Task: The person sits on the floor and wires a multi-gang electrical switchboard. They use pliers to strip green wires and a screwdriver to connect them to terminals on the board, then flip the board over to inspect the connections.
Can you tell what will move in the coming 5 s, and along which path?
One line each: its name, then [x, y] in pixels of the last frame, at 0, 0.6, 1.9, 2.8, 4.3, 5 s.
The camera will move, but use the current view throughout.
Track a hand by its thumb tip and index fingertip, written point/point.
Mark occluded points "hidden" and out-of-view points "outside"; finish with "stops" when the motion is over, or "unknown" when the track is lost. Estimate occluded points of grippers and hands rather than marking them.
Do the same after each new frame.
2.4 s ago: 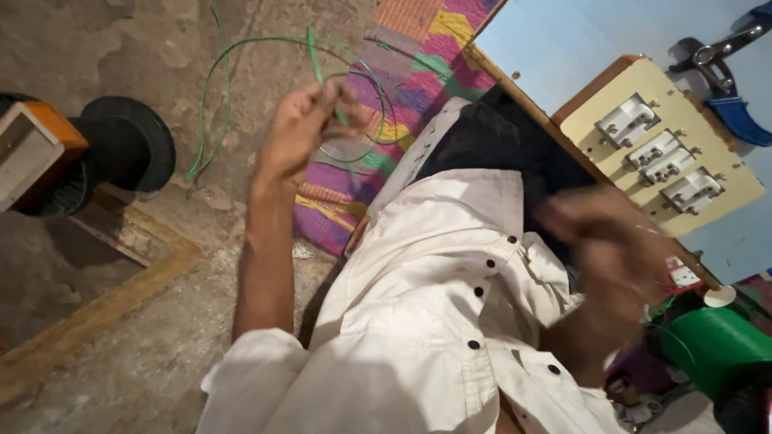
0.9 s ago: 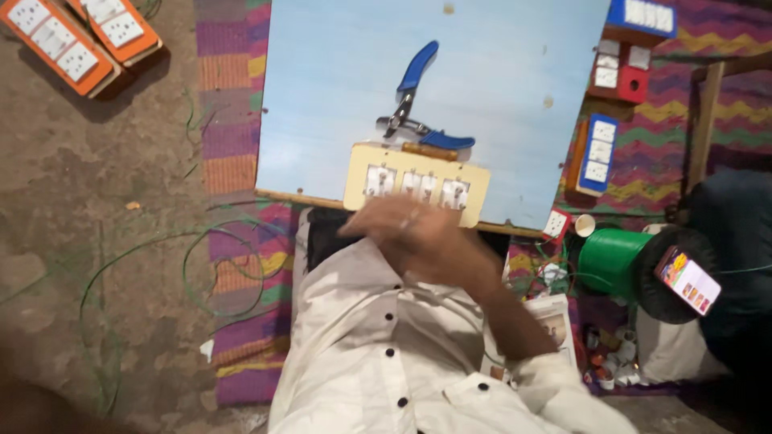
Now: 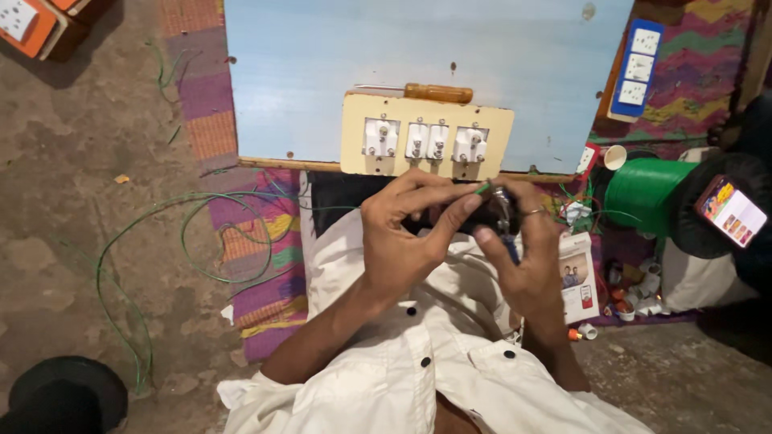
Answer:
long green wire: [223, 199] [231, 194] [225, 189] [230, 190] [226, 204] [238, 209]
blue-handled wire stripper pliers: [505, 223] [499, 218] hidden outside stops
amber-handled screwdriver: [422, 92] [422, 92] [530, 188] [533, 186] [526, 189] [520, 183]
left hand: [471, 203]/[468, 183] [468, 211]/[425, 236] [426, 197]/[448, 154] [443, 175]/[458, 149] [445, 178]/[469, 151] [448, 175]/[470, 153]
right hand: [480, 232]/[494, 190] [470, 227]/[477, 211] [527, 197]/[569, 187] [524, 198]/[563, 186] [498, 196]/[521, 189] [516, 195]/[516, 171]

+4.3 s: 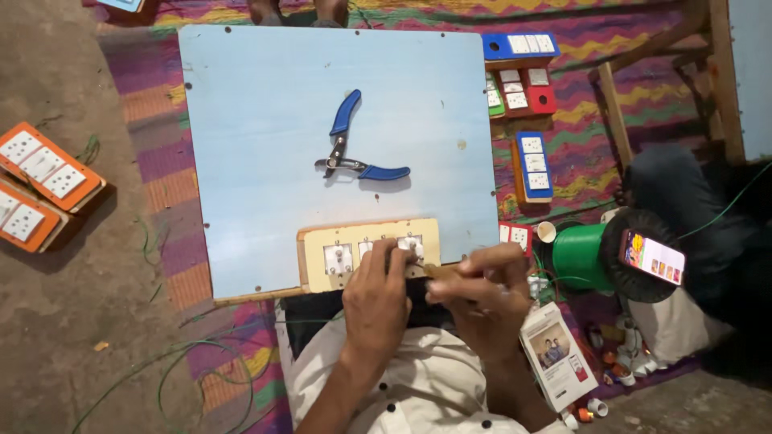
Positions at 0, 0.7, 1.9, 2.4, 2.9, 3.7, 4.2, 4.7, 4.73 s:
long green wire: [205, 345] [215, 347] [162, 364] [188, 352] [196, 345] [199, 337] [205, 337] stops
blue-handled wire stripper pliers: [344, 154] [344, 154] [344, 154] [352, 141] [425, 299] [417, 312] [448, 286] [441, 272] [441, 271]
amber-handled screwdriver: [444, 276] [443, 272] [396, 193] [352, 219] stops
left hand: [395, 281]/[406, 256] [395, 278]/[407, 257] [412, 260]/[404, 251] [418, 256]/[408, 240] [371, 284]/[365, 273] [390, 318]/[383, 302] [389, 279]/[384, 267] [408, 259]/[408, 250] [409, 259]/[407, 249]
right hand: [430, 287]/[441, 277] [447, 283]/[436, 264] [406, 204]/[430, 183] [356, 179]/[342, 93] [432, 319]/[416, 308] [408, 315]/[412, 298] [434, 287]/[449, 261] [442, 287]/[451, 237] [445, 289]/[451, 238]

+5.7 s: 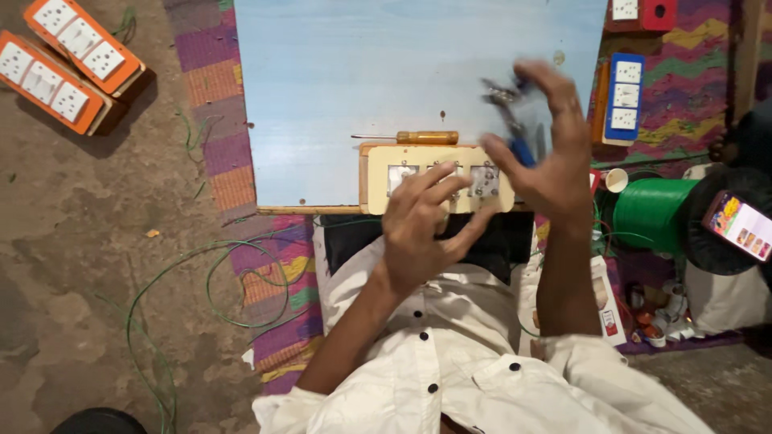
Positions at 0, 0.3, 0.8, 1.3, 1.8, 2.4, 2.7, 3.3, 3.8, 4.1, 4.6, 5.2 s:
long green wire: [241, 245] [244, 243] [253, 239] [258, 236] [264, 235] [255, 247] [245, 251] [256, 250] [254, 253] [245, 251] [241, 249] [239, 247]
blue-handled wire stripper pliers: [513, 111] [433, 60] stops
amber-handled screwdriver: [414, 137] [435, 138] [525, 209] [490, 220] [505, 208] [499, 219] [511, 216] [510, 215] [506, 216] [493, 210] stops
left hand: [490, 204]/[456, 201] [462, 196]/[441, 194] [450, 201]/[435, 202] [440, 203]/[437, 197] [441, 210]/[437, 198] [451, 199]/[436, 192] [454, 196]/[441, 188] [452, 198]/[441, 193] [455, 196]/[443, 195] [455, 197]/[447, 194] [454, 200]/[447, 194] [447, 203]/[415, 201]
right hand: [492, 148]/[521, 86] [452, 143]/[441, 126] [503, 198]/[500, 185] [458, 205]/[468, 202] [471, 196]/[475, 174] [464, 230]/[491, 223] [505, 222]/[509, 212] [501, 221]/[494, 208] [488, 226]/[491, 203] [488, 227]/[490, 212] [489, 217]/[490, 207] [493, 219]/[529, 195]

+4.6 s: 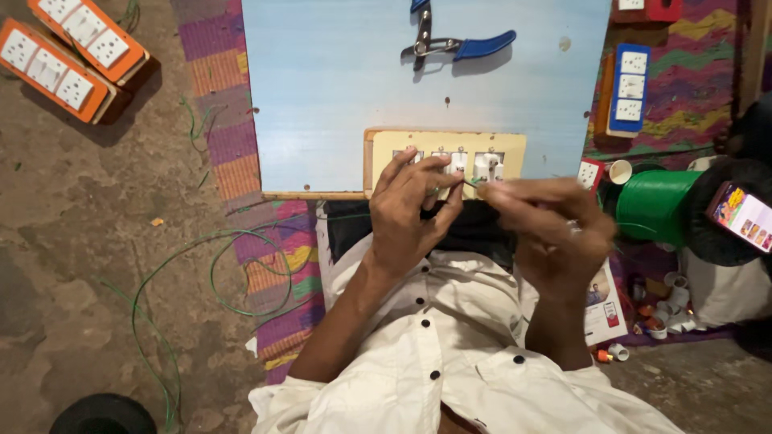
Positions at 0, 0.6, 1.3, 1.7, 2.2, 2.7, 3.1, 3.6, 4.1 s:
amber-handled screwdriver: [501, 195] [500, 191] [481, 196] [484, 198] [477, 209] [460, 196] [459, 196] [464, 193] [466, 191]
left hand: [457, 186]/[450, 179] [450, 190]/[418, 187] [445, 185]/[438, 179] [447, 186]/[432, 177] [446, 188]/[435, 180] [419, 216]/[417, 204] [421, 217]/[429, 177] [426, 198]/[435, 167] [447, 186]/[428, 169]
right hand: [493, 201]/[494, 190] [496, 204]/[533, 179] [456, 213]/[505, 193] [475, 213]/[527, 187] [461, 228]/[514, 201] [478, 227]/[484, 230] [479, 241]/[496, 226] [504, 211]/[502, 198] [515, 227]/[503, 203]

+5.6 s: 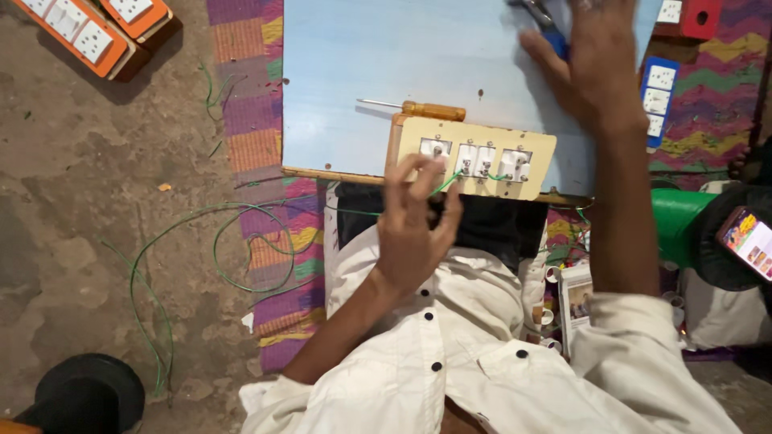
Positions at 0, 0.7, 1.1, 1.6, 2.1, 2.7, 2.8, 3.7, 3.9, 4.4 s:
blue-handled wire stripper pliers: [543, 18] [433, 217] [440, 226] [464, 235] [498, 206] [533, 203] [570, 194] [487, 89] stops
amber-handled screwdriver: [419, 110] [419, 110] [419, 110] [419, 110] [419, 110] [419, 110] [419, 110] [582, 165] [499, 205] [466, 215]
left hand: [454, 186]/[434, 153] [414, 176]/[389, 149] [416, 198]/[395, 172] [432, 213]/[398, 231] [458, 183]/[461, 166] [512, 191]/[469, 168] [508, 202]/[461, 168] [414, 177]/[409, 151] [411, 175]/[394, 152] [406, 175]/[394, 152]
right hand: [527, 50]/outside [421, 226]/[411, 209] [430, 229]/[437, 208] [442, 251]/[444, 241] [481, 207]/[512, 174] [514, 219]/[522, 177] [538, 201]/[554, 159] [564, 172]/[559, 153] [452, 188]/[473, 186] [438, 185]/[444, 177]

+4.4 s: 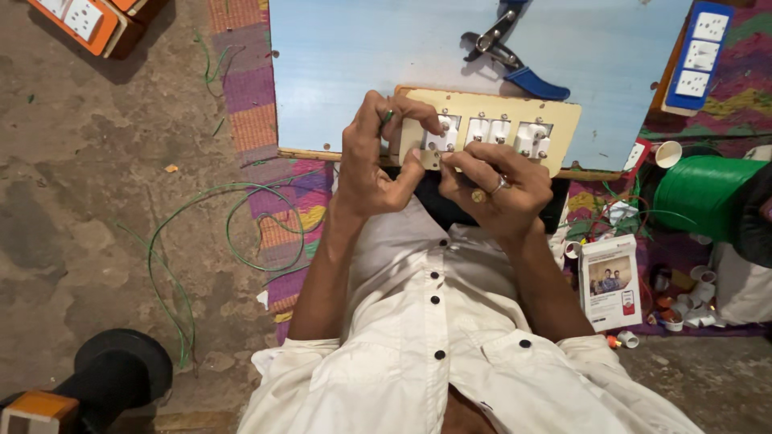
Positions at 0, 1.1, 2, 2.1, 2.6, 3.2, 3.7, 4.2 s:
long green wire: [257, 187] [250, 187] [248, 189] [248, 189] [266, 190] [307, 183] [333, 181] [300, 177]
amber-handled screwdriver: [479, 194] [508, 164] [478, 167] [470, 171] [494, 185] [607, 177] [588, 202] [594, 185]
left hand: [413, 151]/[399, 127] [413, 139]/[392, 140] [420, 144]/[402, 135] [419, 146]/[407, 133] [414, 151]/[413, 130] [539, 166]/[531, 149] [526, 178]/[513, 173] [485, 205]/[517, 168]
right hand: [449, 161]/[455, 153] [532, 188]/[570, 161] [453, 157]/[438, 157] [461, 183]/[446, 173] [498, 210]/[524, 187] [614, 204]/[639, 184] [561, 241]/[559, 226] [585, 233]/[598, 227]

